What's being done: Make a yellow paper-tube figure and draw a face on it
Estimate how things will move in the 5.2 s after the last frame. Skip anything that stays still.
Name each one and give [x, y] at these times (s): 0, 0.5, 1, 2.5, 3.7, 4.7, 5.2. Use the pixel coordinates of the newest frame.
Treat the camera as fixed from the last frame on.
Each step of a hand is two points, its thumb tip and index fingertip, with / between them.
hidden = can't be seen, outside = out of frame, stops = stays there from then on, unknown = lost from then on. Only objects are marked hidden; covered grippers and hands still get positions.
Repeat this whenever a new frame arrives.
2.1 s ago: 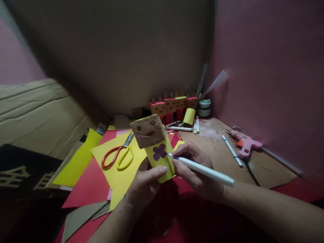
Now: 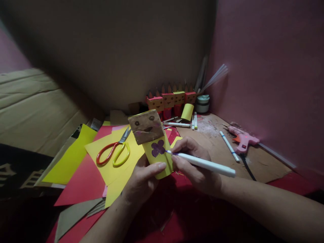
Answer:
yellow paper-tube figure with cardboard face and purple flower: [151, 143] [152, 143] [152, 144] [152, 144] [157, 146] [159, 147] [160, 147]
left hand: [168, 160]/[165, 148] [168, 161]/[165, 148] [169, 161]/[165, 149] [169, 162]/[166, 140] [172, 168]/[170, 151] stops

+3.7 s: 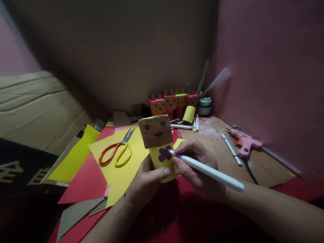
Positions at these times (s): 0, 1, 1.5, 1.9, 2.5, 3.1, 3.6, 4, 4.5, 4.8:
right hand: [173, 161]/[178, 156] [173, 159]/[177, 157] [172, 159]/[176, 156] [172, 160]/[176, 155] [171, 161]/[176, 156] [171, 161]/[175, 157] [171, 161]/[174, 159] [170, 162]/[172, 159] [169, 164]/[173, 161] [171, 164]/[173, 162]

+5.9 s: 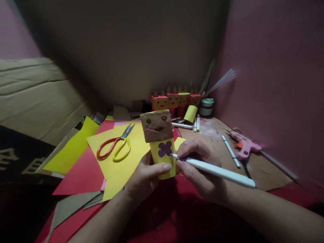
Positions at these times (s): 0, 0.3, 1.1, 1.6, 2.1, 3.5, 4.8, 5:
yellow paper-tube figure with cardboard face and purple flower: [160, 143] [160, 143] [167, 146] [166, 146] [167, 146] [159, 141] stops
white marker with purple tip: [212, 169] [213, 169] [207, 166] [207, 167] [206, 170] [208, 169] [204, 166] [203, 166]
right hand: [178, 163]/[182, 161] [178, 163]/[181, 162] [173, 155]/[177, 154] [173, 155]/[177, 154] [172, 158]/[176, 156] [179, 160]/[179, 158] [174, 157]/[178, 157] [173, 158]/[177, 158]

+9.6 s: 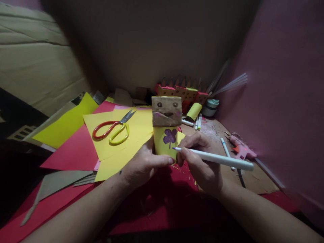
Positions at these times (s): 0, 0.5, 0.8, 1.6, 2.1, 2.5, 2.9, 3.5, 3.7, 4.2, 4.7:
yellow paper-tube figure with cardboard face and purple flower: [166, 130] [164, 126] [175, 120] [178, 121] [178, 122] [182, 126] stops
white marker with purple tip: [213, 157] [226, 155] [236, 154] [224, 157] [222, 154] [233, 152] [229, 152] [226, 158] [227, 159] stops
left hand: [179, 160]/[177, 140] [179, 158]/[178, 136] [188, 153]/[186, 133] [191, 149]/[191, 136] [192, 151]/[191, 134] [195, 157]/[193, 139] stops
right hand: [180, 149]/[184, 153] [189, 145]/[194, 141] [201, 141]/[206, 136] [200, 149]/[200, 145] [195, 145]/[199, 144] [204, 145]/[205, 147] [200, 146]/[202, 145] [195, 149]/[198, 150] [196, 150]/[199, 150] stops

